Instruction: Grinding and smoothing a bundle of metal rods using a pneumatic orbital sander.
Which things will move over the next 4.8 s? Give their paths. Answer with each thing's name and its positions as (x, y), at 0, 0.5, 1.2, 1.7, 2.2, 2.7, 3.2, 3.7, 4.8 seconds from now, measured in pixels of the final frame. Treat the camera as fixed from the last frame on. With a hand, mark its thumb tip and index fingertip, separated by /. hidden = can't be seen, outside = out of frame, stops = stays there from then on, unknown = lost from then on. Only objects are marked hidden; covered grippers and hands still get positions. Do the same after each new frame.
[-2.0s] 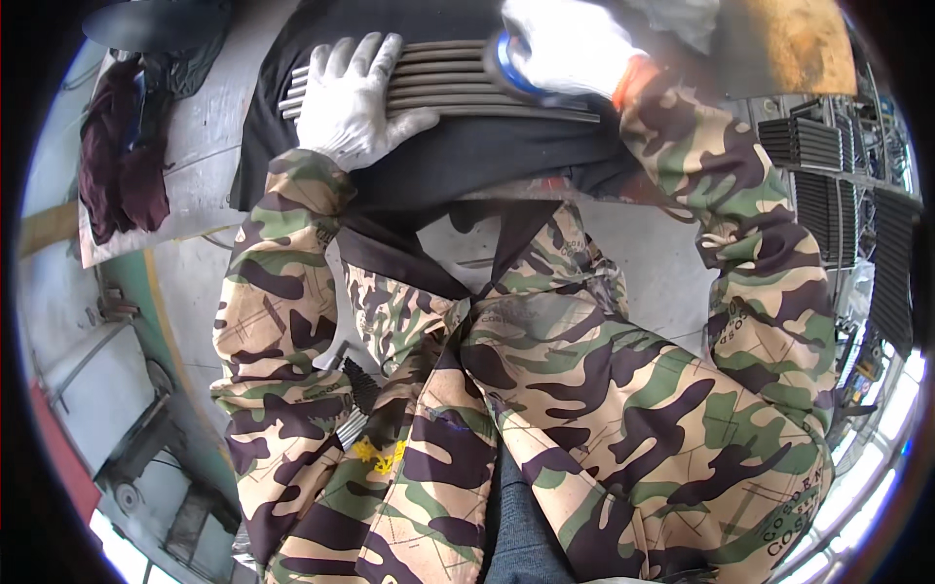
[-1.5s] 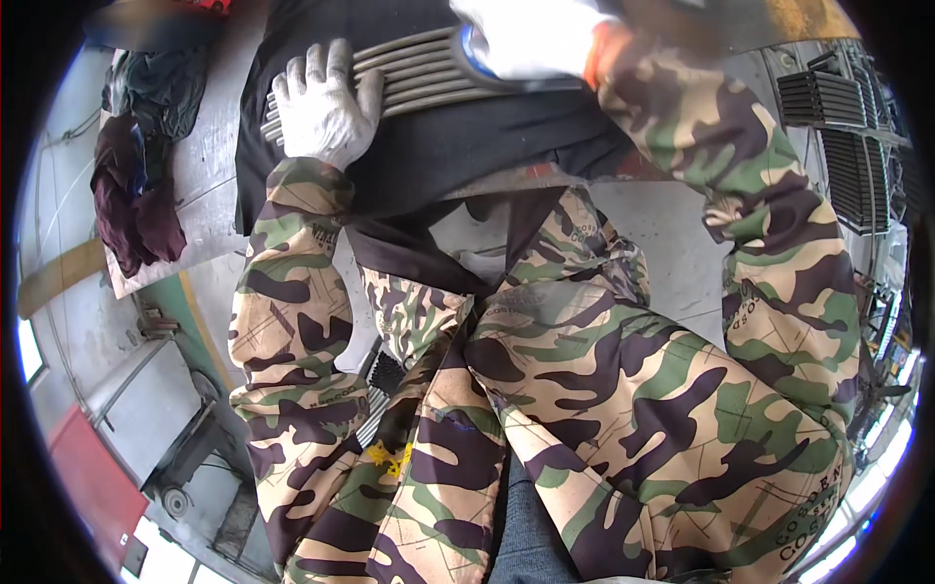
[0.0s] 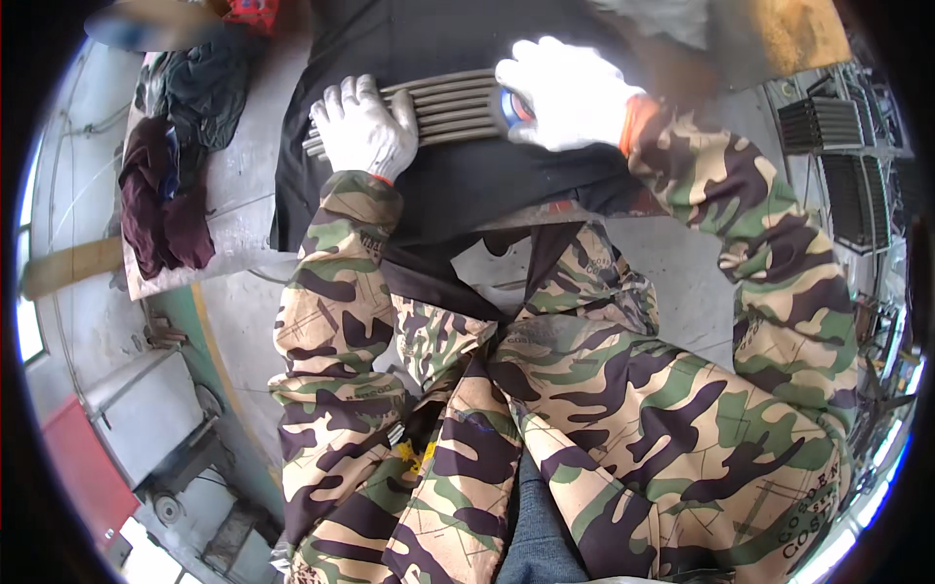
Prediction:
blue and orange pneumatic orbital sander: (519, 108) (484, 96) (436, 106) (438, 82) (457, 91) (441, 70) (446, 95) (435, 76) (451, 80)
bundle of metal rods: (450, 108) (422, 106) (418, 121) (431, 100) (432, 103) (445, 106) (425, 103) (441, 110) (437, 106)
left hand: (400, 88)/(371, 74) (384, 102)/(356, 69) (376, 98)/(354, 70) (374, 88)/(355, 61) (379, 94)/(352, 65) (374, 97)/(352, 69) (375, 85)/(350, 58) (375, 100)/(349, 72) (377, 99)/(353, 71)
right hand: (519, 107)/(514, 68) (499, 110)/(488, 69) (453, 109)/(445, 70) (436, 95)/(432, 52) (450, 99)/(448, 58) (432, 82)/(436, 41) (436, 101)/(435, 61) (427, 89)/(428, 49) (440, 84)/(441, 51)

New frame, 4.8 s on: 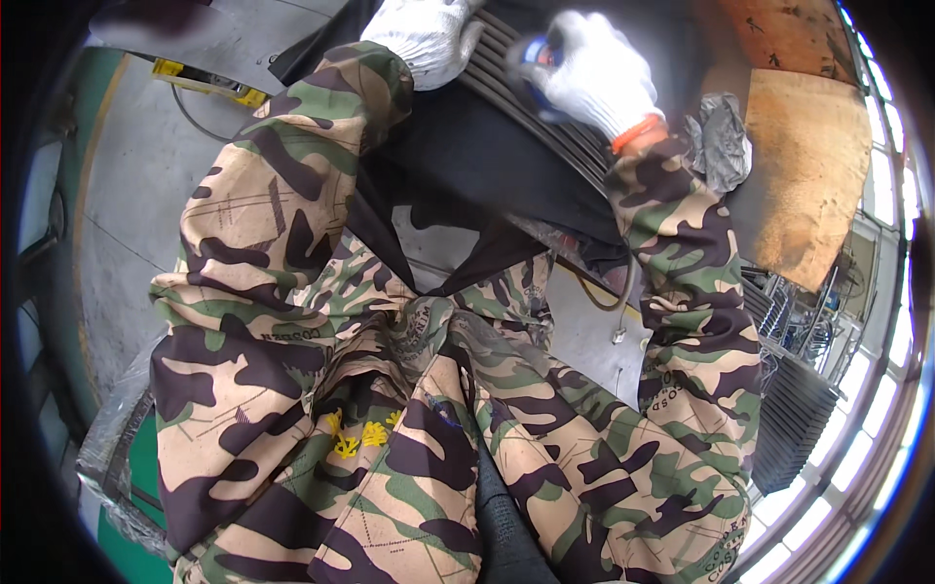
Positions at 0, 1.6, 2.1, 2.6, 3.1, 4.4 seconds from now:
blue and orange pneumatic orbital sander: (542, 66) (587, 121) (584, 117) (588, 137) (552, 113) (614, 134)
bundle of metal rods: (503, 73) (514, 63) (514, 63) (518, 88) (504, 82) (527, 86)
left hand: (470, 24)/outside (591, 175)/(594, 171) (586, 186)/(588, 189) (476, 45)/outside (479, 39)/outside (492, 25)/outside
right hand: (534, 61)/(557, 39) (582, 111)/(607, 96) (583, 105)/(604, 94) (591, 121)/(605, 112) (558, 96)/(571, 78) (623, 116)/(636, 113)

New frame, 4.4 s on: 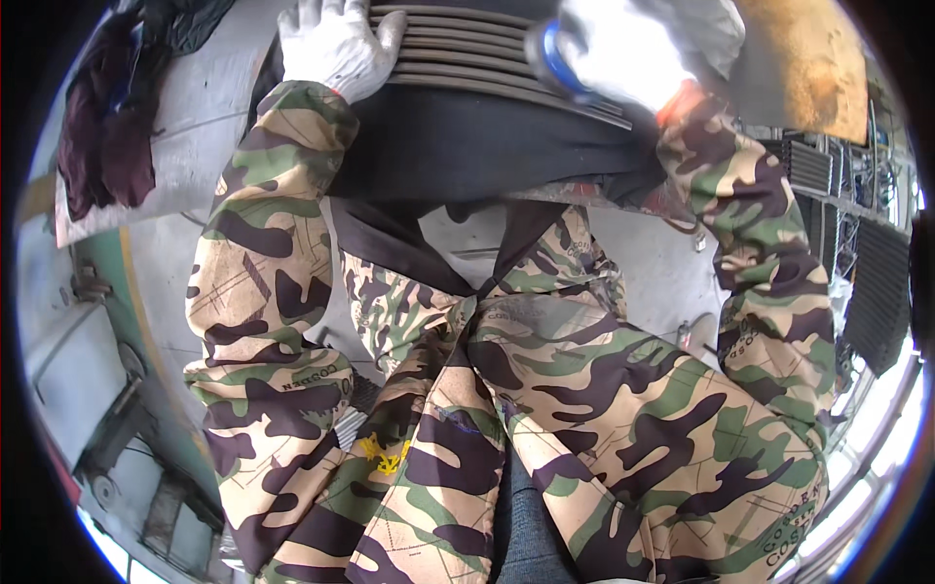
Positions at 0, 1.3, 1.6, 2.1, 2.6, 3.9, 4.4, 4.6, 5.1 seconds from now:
blue and orange pneumatic orbital sander: (558, 58) (491, 30) (561, 25) (595, 56) (571, 40) (725, 73) stops
bundle of metal rods: (460, 50) (423, 68) (442, 61) (442, 70) (447, 84) (441, 66) (443, 75) (448, 71) (433, 80)
left hand: (388, 16)/outside (361, 38)/(339, 4) (365, 34)/(346, 6) (353, 45)/(338, 8) (350, 80)/(337, 37) (389, 99)/(361, 33) (390, 119)/(377, 40) (394, 111)/(380, 32) (384, 115)/(364, 57)
right hand: (567, 29)/(580, 18) (462, 22)/outside (548, 16)/(554, 2) (563, 42)/(570, 30) (535, 19)/outside (489, 117)/(494, 46) (488, 119)/(496, 50) (493, 113)/(499, 43) (480, 111)/(486, 68)

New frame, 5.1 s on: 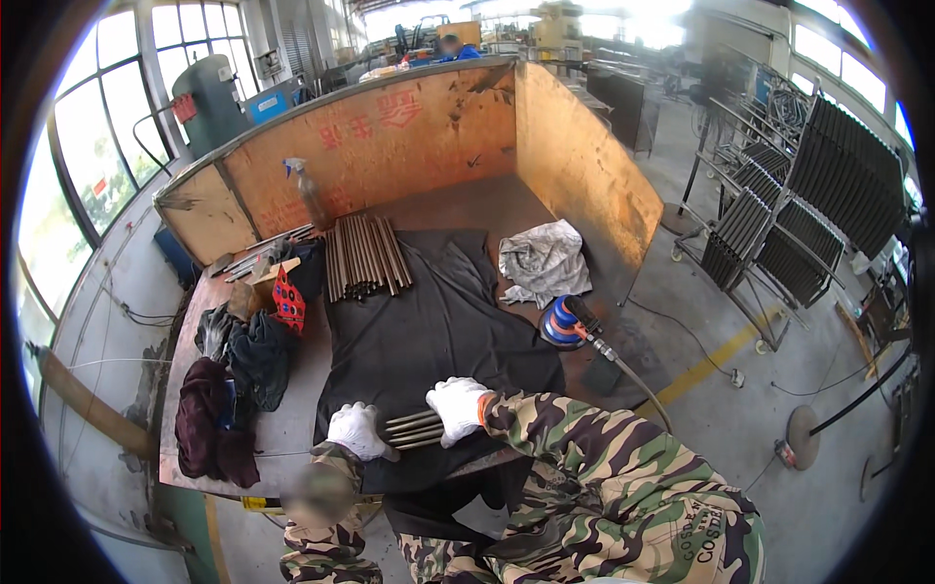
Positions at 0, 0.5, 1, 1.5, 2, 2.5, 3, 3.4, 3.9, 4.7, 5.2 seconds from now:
blue and orange pneumatic orbital sander: (565, 323) (565, 323) (565, 323) (565, 323) (565, 323) (565, 323) (565, 323) (565, 323) (565, 323) (565, 323) (588, 305)
bundle of metal rods: (415, 429) (413, 425) (431, 445) (390, 333) (460, 315) (470, 352) (427, 392) (421, 402) (425, 403) (423, 409) (432, 401)
left hand: (394, 457)/(371, 423) (401, 449)/(386, 430) (404, 464)/(398, 439) (365, 369)/(351, 338) (405, 470)/(373, 440) (423, 429)/(397, 408) (360, 436)/(357, 418) (383, 435)/(362, 396) (392, 406)/(354, 372) (400, 443)/(363, 394) (404, 433)/(366, 392)
right hand: (448, 439)/(443, 410) (449, 427)/(440, 411) (457, 438)/(446, 423) (443, 391)/(437, 372) (438, 366)/(439, 351) (428, 389)/(431, 376) (418, 429)/(413, 434) (464, 384)/(458, 348) (461, 380)/(455, 336) (472, 394)/(460, 355) (571, 297)/(576, 271)

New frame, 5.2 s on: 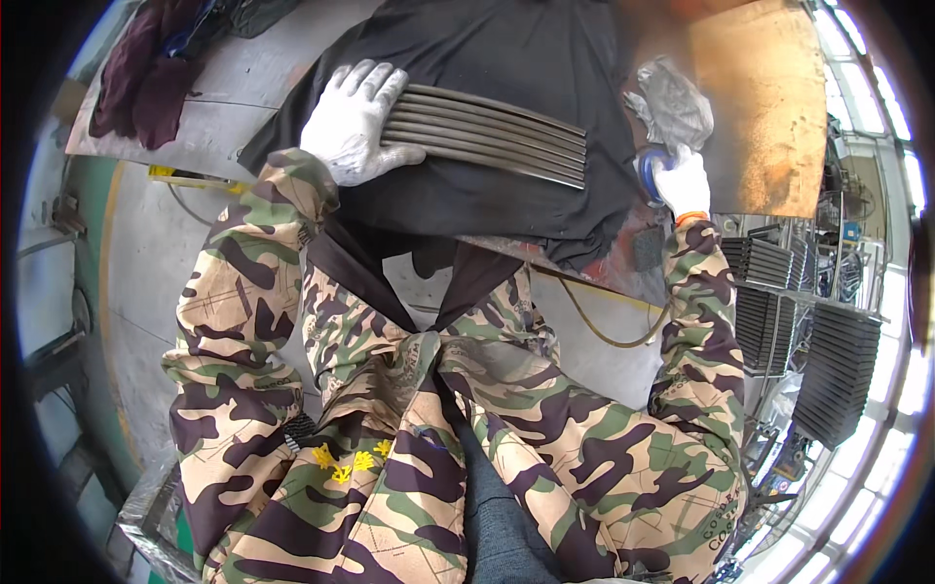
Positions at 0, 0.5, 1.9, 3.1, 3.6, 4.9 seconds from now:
blue and orange pneumatic orbital sander: (660, 175) (624, 145) (539, 135) (560, 128) (564, 129) (566, 134)
left hand: (402, 144)/(391, 68) (421, 108)/(405, 68) (454, 93)/(423, 42) (439, 94)/(423, 47) stops
right hand: (654, 153)/(674, 141) (631, 132)/(642, 119) (544, 108)/(558, 91) (562, 101)/(575, 90) (562, 104)/(572, 92) (554, 133)/(573, 115)

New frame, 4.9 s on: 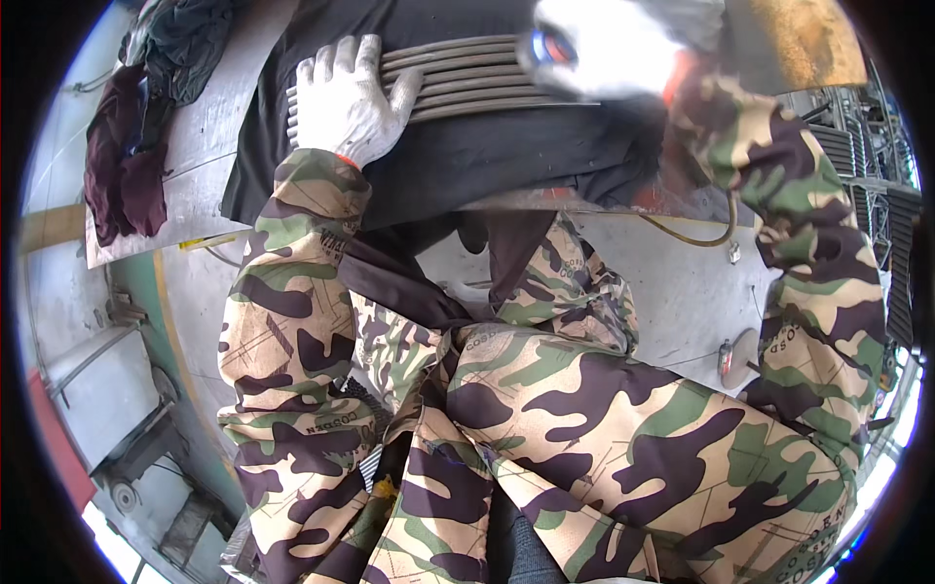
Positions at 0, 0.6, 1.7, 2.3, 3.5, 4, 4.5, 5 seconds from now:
blue and orange pneumatic orbital sander: (552, 51) (493, 39) (503, 69) (532, 61) (523, 46) (489, 32) (478, 51) (477, 36)
bundle of metal rods: (450, 77) (442, 75) (444, 68) (451, 67) (440, 67) (441, 63) (440, 67) (432, 61)
left hand: (407, 71)/(369, 34) (408, 66)/(369, 30) (405, 58)/(377, 19) (402, 46)/(368, 14) (391, 53)/(362, 18) (393, 40)/(352, 13) (391, 30)/(350, 9) (381, 20)/(344, 5)
right hand: (547, 57)/(562, 30) (489, 46)/(505, 13) (483, 42)/(503, 21) (524, 41)/(540, 21) (514, 41)/(518, 14) (471, 28)/outside (461, 47)/(459, 13) (462, 34)/(464, 2)

